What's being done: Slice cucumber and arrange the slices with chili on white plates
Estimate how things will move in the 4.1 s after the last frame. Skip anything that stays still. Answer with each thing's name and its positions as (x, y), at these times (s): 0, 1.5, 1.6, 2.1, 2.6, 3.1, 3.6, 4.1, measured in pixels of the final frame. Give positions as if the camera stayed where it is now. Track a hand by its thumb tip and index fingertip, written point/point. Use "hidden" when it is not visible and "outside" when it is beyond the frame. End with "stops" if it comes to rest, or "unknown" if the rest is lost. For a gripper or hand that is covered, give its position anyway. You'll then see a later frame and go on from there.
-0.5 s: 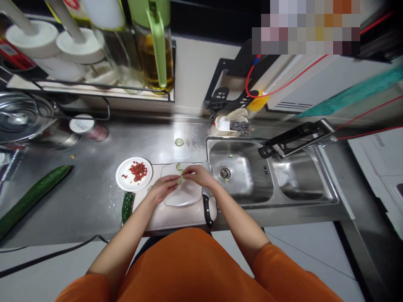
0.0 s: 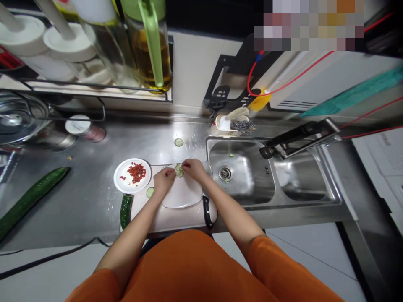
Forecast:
thin cucumber slice: (150, 192) (150, 192) (150, 192) (150, 192) (150, 192) (151, 194) (173, 191) (194, 183)
left hand: (174, 173)/(174, 171) (174, 173)/(177, 172) (174, 173)/(177, 172) (153, 186)/(154, 182) (148, 196)/(148, 193) (151, 198)/(151, 197) (171, 192)/(169, 186) (190, 187)/(192, 187)
right hand: (184, 167)/(182, 168) (183, 167)/(183, 167) (183, 166)/(183, 168) (190, 180)/(188, 182) (186, 194)/(184, 196) (176, 196)/(171, 192) (177, 190)/(176, 188) (197, 180)/(196, 180)

